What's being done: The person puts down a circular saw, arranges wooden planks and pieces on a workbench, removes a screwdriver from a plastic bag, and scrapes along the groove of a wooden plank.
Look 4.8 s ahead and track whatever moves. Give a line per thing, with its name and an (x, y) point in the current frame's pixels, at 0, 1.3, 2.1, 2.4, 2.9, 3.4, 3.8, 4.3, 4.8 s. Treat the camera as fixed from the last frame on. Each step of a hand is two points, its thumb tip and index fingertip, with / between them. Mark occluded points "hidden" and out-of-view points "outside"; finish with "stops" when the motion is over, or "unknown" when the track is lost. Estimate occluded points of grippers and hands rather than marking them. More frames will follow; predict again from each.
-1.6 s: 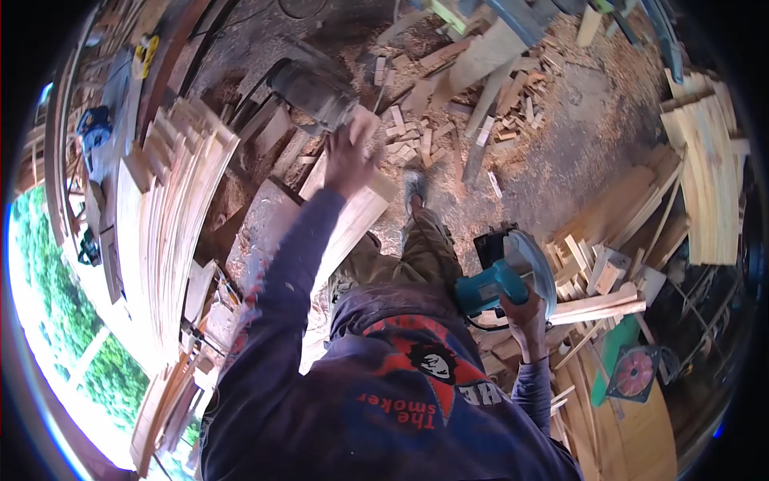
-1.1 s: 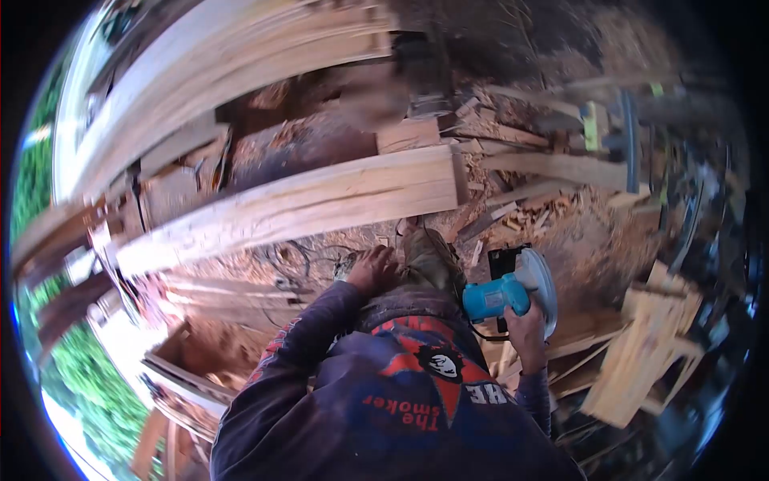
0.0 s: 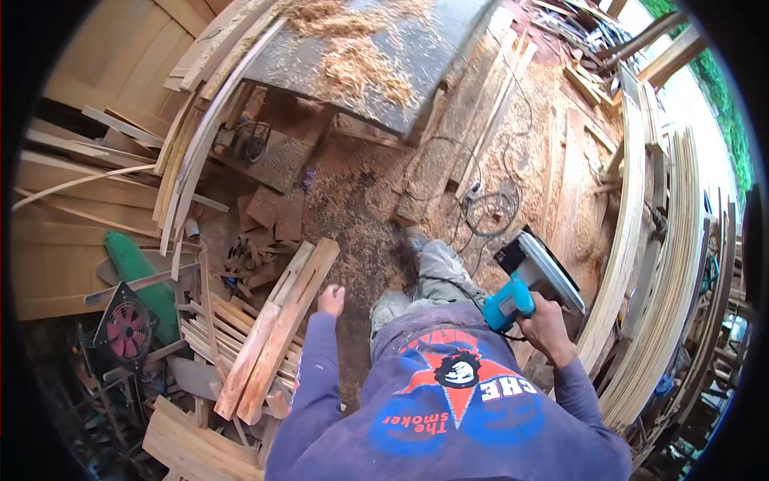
teal circular saw: (529, 284) (259, 60) (411, 316) (407, 387) (403, 362) (386, 351) (390, 329) stops
left hand: (342, 288)/(338, 287) (257, 237)/(260, 240) (360, 107)/(364, 89) (414, 130)/(409, 96) (397, 111)/(394, 112) (404, 115)/(403, 106) (414, 133)/(416, 105) (411, 124)/(411, 92) (327, 71)/(336, 61)
right hand: (522, 312)/(527, 304) (267, 84)/(273, 78) (401, 333)/(411, 328) (392, 388)/(400, 387) (397, 357)/(399, 358) (386, 340)/(385, 341) (390, 312)/(391, 316) (366, 309)/(374, 310) (362, 279)/(371, 279)

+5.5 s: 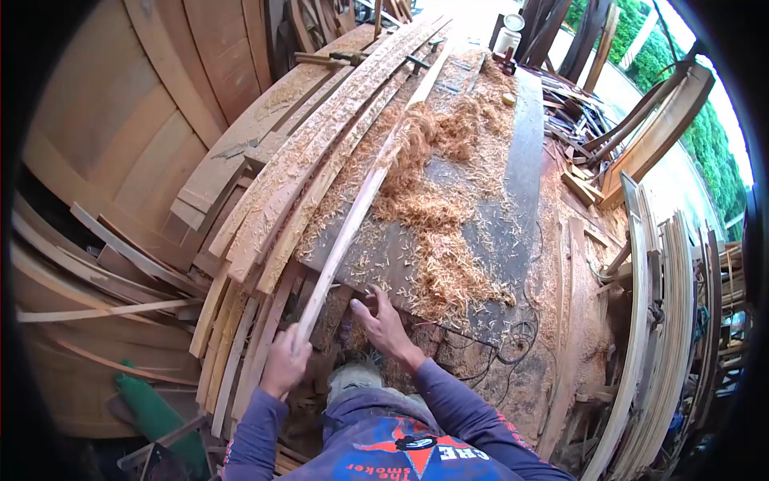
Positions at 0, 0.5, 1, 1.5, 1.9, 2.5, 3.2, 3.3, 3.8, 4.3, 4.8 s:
long thin wooden strip: (361, 207) (454, 286) (533, 282) (559, 418) (606, 459) (636, 366) (642, 356) (643, 356) (661, 369) (665, 358) (679, 345)
long grooved wooden plank: (636, 313) (636, 313) (636, 313) (636, 313) (636, 313) (636, 313) (636, 313) (636, 313) (645, 367) (651, 359) (665, 347)
left hand: (307, 347)/(301, 335) (445, 307)/(467, 310) (466, 273)/(464, 280) (536, 290)/(539, 301) (627, 407)/(619, 410) (628, 323)/(623, 325) (634, 328)/(629, 330) (632, 330)/(629, 331) (652, 333)/(644, 331) (656, 333)/(654, 332) (668, 321)/(667, 304)
right hand: (358, 304)/(372, 287) (447, 237)/(440, 229) (501, 463)/(512, 457) outside (559, 476)/(578, 471) (581, 454)/(591, 449) (600, 439)/(605, 435) (603, 438)/(607, 435) (624, 438)/(633, 433) (631, 435)/(640, 428) (648, 426)/(647, 426)

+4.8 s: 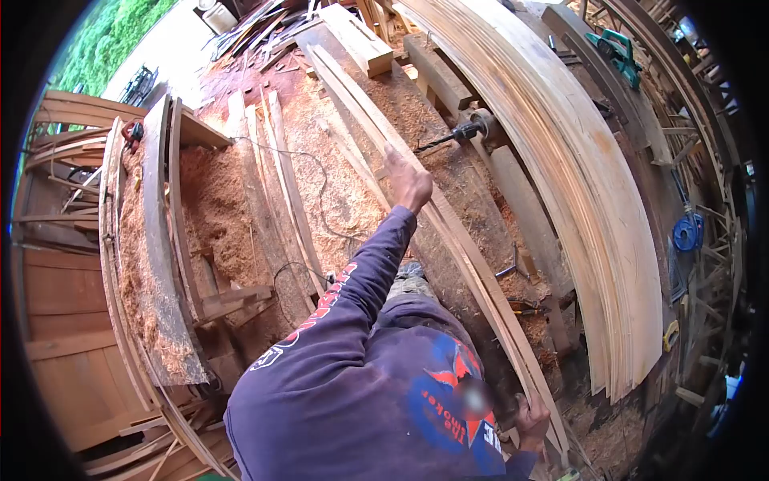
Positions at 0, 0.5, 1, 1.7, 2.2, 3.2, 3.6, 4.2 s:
long thin wooden strip: (442, 234) (437, 231) (443, 224) (488, 314) (506, 338) (496, 296) (440, 228) (449, 242)
long grooved wooden plank: (453, 228) (454, 222) (446, 218) (467, 302) (482, 319) (466, 284) (437, 218) (443, 226)
left hand: (420, 170)/(384, 145) (413, 145)/(376, 123) (402, 145)/(375, 132) (382, 145)/(380, 143) (390, 131)/(384, 129) (405, 142)/(405, 144) (410, 164)/(410, 166) (419, 177)/(399, 170)
right hand: (522, 396)/(528, 390) (538, 375)/(542, 376) (521, 355)/(527, 355) (524, 364)/(531, 364) (558, 417)/(557, 414) (538, 402)/(558, 389) (524, 408)/(531, 406) (530, 398)/(537, 396)

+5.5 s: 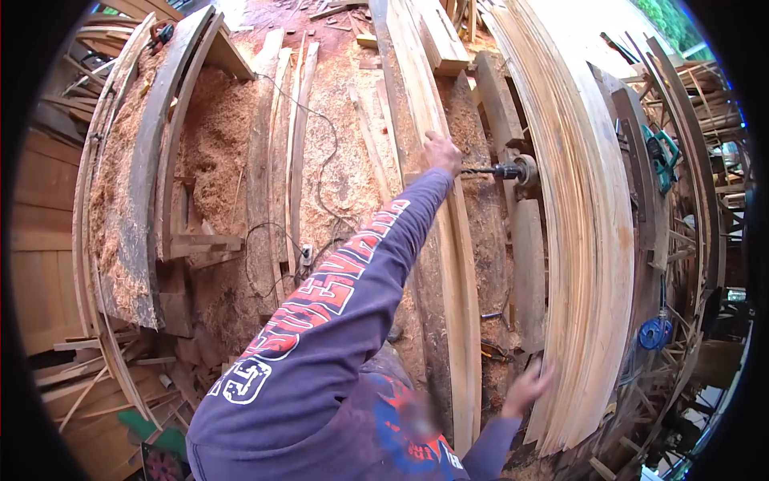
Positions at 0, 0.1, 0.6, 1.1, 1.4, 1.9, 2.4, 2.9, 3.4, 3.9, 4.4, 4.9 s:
long thin wooden strip: (446, 240) (446, 230) hidden hidden hidden hidden hidden hidden hidden hidden (377, 25) (379, 20)
long grooved wooden plank: (459, 240) (464, 233) (463, 175) (450, 140) (450, 140) (446, 149) (437, 142) (448, 139) (433, 137) (420, 153) (348, 127) (356, 131)
left hand: (451, 139)/(432, 139) (453, 138)/(426, 134) (285, 248)/(287, 261) (313, 144)/(314, 155) (355, 29)/(354, 38) (403, 10)/(391, 23) (401, 4)/(389, 16) (408, 3)/(400, 18) (411, 8)/(399, 14) outside outside outside
right hand: (534, 366)/(549, 363) (509, 294)/(530, 282) (453, 218)/(463, 210) (445, 152)/(459, 148) (398, 14)/(418, 2) outside outside outside outside (417, 66)/(444, 62) (392, 87)/(408, 82) (404, 82)/(417, 78)

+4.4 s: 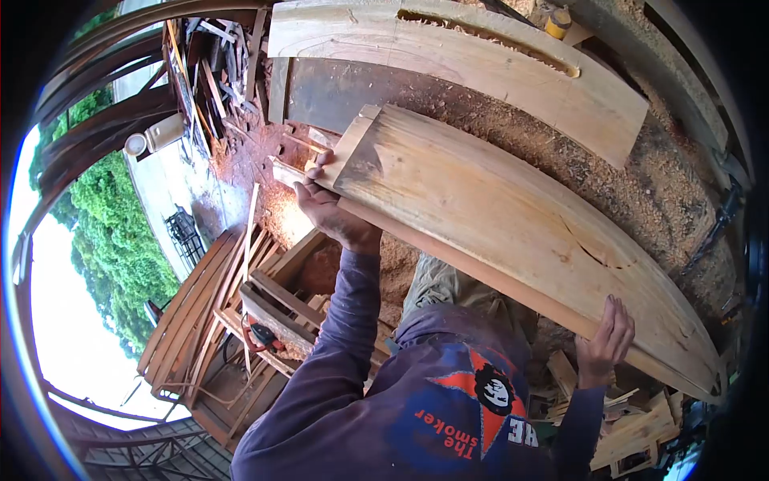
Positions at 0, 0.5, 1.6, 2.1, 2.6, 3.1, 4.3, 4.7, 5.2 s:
long thin wooden strip: (463, 261) (441, 240) hidden hidden hidden hidden (585, 331) (670, 355) (691, 346)
long grooved wooden plank: (517, 228) (525, 217) (702, 293) (698, 288) (661, 330) (678, 301) (628, 237) (653, 235) (676, 241)
left hand: (297, 185)/(320, 172) (287, 184)/(312, 156) (310, 116)/(329, 133) (315, 116)/(327, 134) (311, 129)/(328, 147) (313, 132)/(328, 151) (325, 226)/(318, 200) (391, 243)/(396, 218) (497, 296)/(527, 248)
right hand: (599, 315)/(614, 297) (611, 309)/(624, 290) (630, 314)/(656, 282) (637, 312)/(656, 280) (655, 345)/(675, 307) (637, 328)/(664, 297) (637, 314)/(657, 300) (631, 316)/(663, 301) (605, 388)/(630, 389)

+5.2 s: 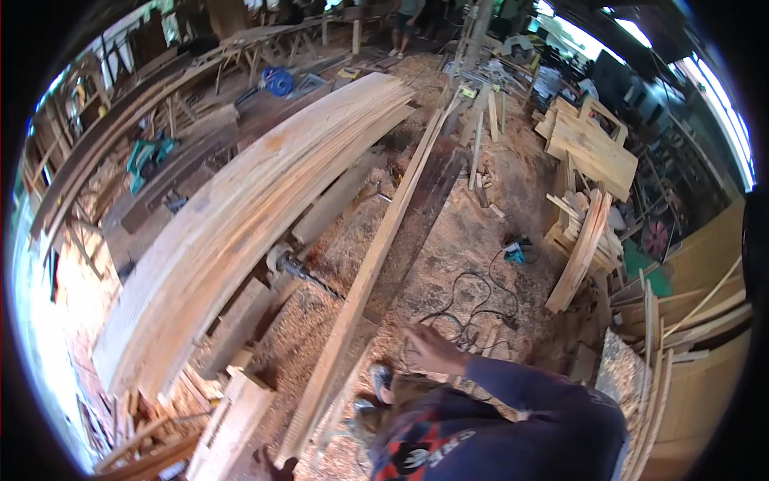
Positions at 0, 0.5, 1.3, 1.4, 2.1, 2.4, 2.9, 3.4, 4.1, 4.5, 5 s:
long thin wooden strip: (364, 283) (430, 169) (424, 162) (422, 163) (423, 146) (430, 134) (430, 138) (425, 145) (419, 156) (416, 169) (417, 162)
long grooved wooden plank: (359, 283) (424, 166) (419, 159) (417, 160) (420, 144) (427, 133) (427, 137) (422, 144) (416, 156) (413, 168) (414, 161)
left hand: (295, 459)/(267, 445) (397, 243)/(379, 222) (412, 194)/(397, 187) (414, 191)/(399, 185) (422, 176)/(401, 166) (438, 134)/(422, 129) (434, 138)/(422, 132) (434, 136)/(421, 132) (402, 154)/(392, 159) (400, 168)/(396, 179) (400, 162)/(400, 173)
right hand: (411, 356)/(407, 330) (478, 322)/(478, 304) (490, 146)/(487, 140) (481, 136)/(477, 128) (445, 108)/(437, 107) (443, 106)/(438, 107) (433, 81)/(432, 81) (426, 85)/(425, 88) (424, 114)/(426, 117) (393, 134)/(401, 139) (378, 169)/(380, 169)

